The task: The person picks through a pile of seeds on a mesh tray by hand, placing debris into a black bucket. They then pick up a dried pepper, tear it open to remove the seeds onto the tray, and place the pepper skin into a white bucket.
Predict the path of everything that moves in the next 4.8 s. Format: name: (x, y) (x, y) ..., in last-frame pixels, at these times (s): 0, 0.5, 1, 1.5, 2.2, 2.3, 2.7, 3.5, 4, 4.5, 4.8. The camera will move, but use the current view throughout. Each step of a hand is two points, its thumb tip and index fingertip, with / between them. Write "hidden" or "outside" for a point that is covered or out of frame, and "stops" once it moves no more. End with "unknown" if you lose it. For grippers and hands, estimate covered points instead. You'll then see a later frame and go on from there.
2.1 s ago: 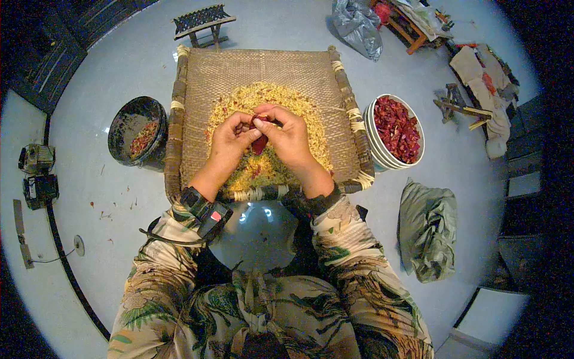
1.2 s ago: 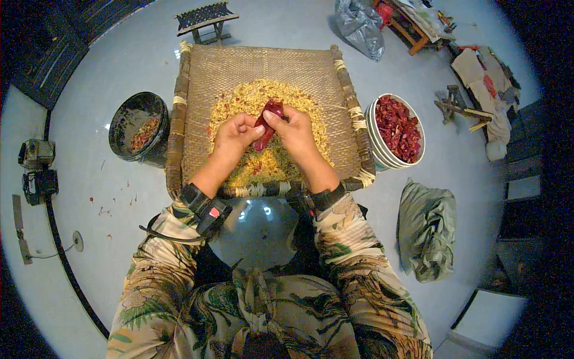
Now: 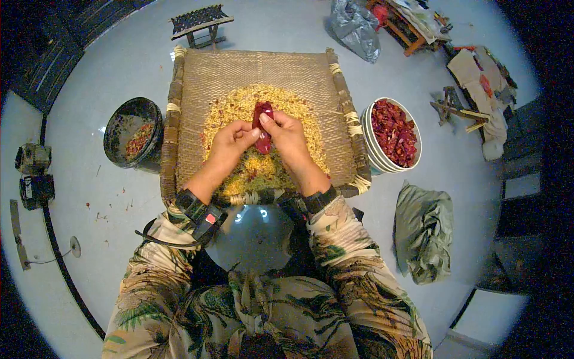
large dried red pepper: (263, 127) (257, 127) (252, 129) (255, 128) (253, 128) (254, 127) (247, 131) (248, 137) (241, 143) stops
left hand: (259, 134)/(255, 134) (253, 138)/(247, 132) (251, 140)/(243, 132) (255, 140)/(252, 130) (254, 137)/(250, 128) (252, 137)/(248, 129) (250, 137)/(243, 132) (253, 145)/(247, 134) (242, 148)/(236, 139) stops
right hand: (263, 116)/(259, 121) (255, 127)/(254, 120) (253, 131)/(254, 126) (253, 133)/(254, 121) (252, 132)/(252, 119) (250, 132)/(251, 121) (252, 129)/(252, 121) (264, 123)/(264, 127) (256, 174)/(249, 171) (268, 139)/(269, 139) (273, 131)/(274, 129)

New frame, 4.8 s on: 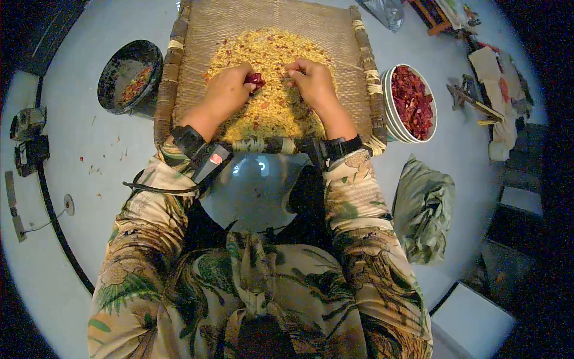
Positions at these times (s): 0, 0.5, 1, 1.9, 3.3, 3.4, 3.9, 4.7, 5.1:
large dried red pepper: (254, 80) (255, 82) (247, 77) (257, 72) (271, 72) (274, 73) (275, 68) (273, 75) (274, 83)
left hand: (254, 85)/(248, 77) (251, 87)/(246, 78) (244, 82)/(239, 73) (255, 80)/(246, 70) (267, 84)/(261, 71) (269, 86)/(265, 71) (271, 74)/(267, 69) (273, 86)/(267, 74) (273, 90)/(267, 79)
right hand: (289, 73)/(289, 72) (269, 106)/(266, 100) (283, 86)/(287, 84) (316, 54)/(313, 55) (270, 78)/(272, 69) (273, 78)/(275, 70) (280, 74)/(285, 67) (335, 51)/(338, 51) (387, 72)/(383, 73)

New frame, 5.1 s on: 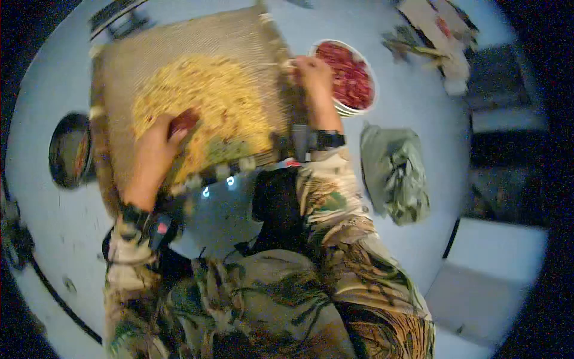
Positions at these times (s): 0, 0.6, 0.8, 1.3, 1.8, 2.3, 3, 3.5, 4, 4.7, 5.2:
large dried red pepper: (183, 122) (199, 122) (202, 114) (175, 124) (177, 110) (187, 109) (192, 129) (193, 127) (190, 127) (175, 137) (160, 148)
small shriveled dried pepper piece: hidden hidden hidden hidden hidden hidden hidden hidden (363, 93) (213, 94) (173, 106)
left hand: (183, 131)/(176, 121) (192, 133)/(188, 132) (198, 124)/(192, 123) (173, 136)/(173, 133) (173, 118)/(170, 114) (189, 120)/(181, 104) (182, 126)/(172, 113) (182, 134)/(172, 121) (183, 134)/(175, 122) (197, 121)/(194, 105) (159, 110)/(164, 103)
right hand: (297, 60)/(295, 63) (265, 82)/(262, 71) (252, 81)/(250, 73) (241, 78)/(242, 80) (202, 83)/(201, 88) (185, 111)/(189, 100) (265, 65)/(269, 63) (365, 96)/(370, 96) (362, 89)/(365, 90) (230, 91)/(230, 88) (183, 96)/(180, 102)

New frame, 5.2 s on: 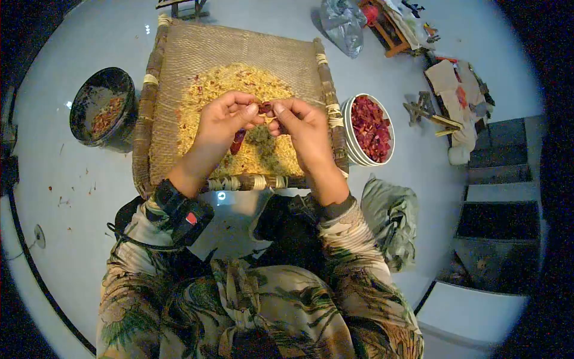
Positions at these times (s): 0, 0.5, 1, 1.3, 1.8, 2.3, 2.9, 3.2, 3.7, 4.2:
left hand: (255, 108)/(255, 103) (256, 115)/(256, 109) (263, 119)/(263, 111) (256, 114)/(254, 104) (255, 119)/(254, 107) (252, 115)/(256, 110) (257, 122)/(256, 118) (256, 120)/(256, 121) (250, 114)/(249, 114) (250, 113)/(249, 115)
right hand: (279, 105)/(271, 109) (275, 108)/(270, 111) (280, 106)/(276, 106) (273, 106)/(270, 103) (276, 108)/(271, 110) (279, 111)/(274, 114) (274, 109)/(271, 116) (274, 109)/(272, 114) (258, 118)/(260, 117) (263, 115)/(259, 115)

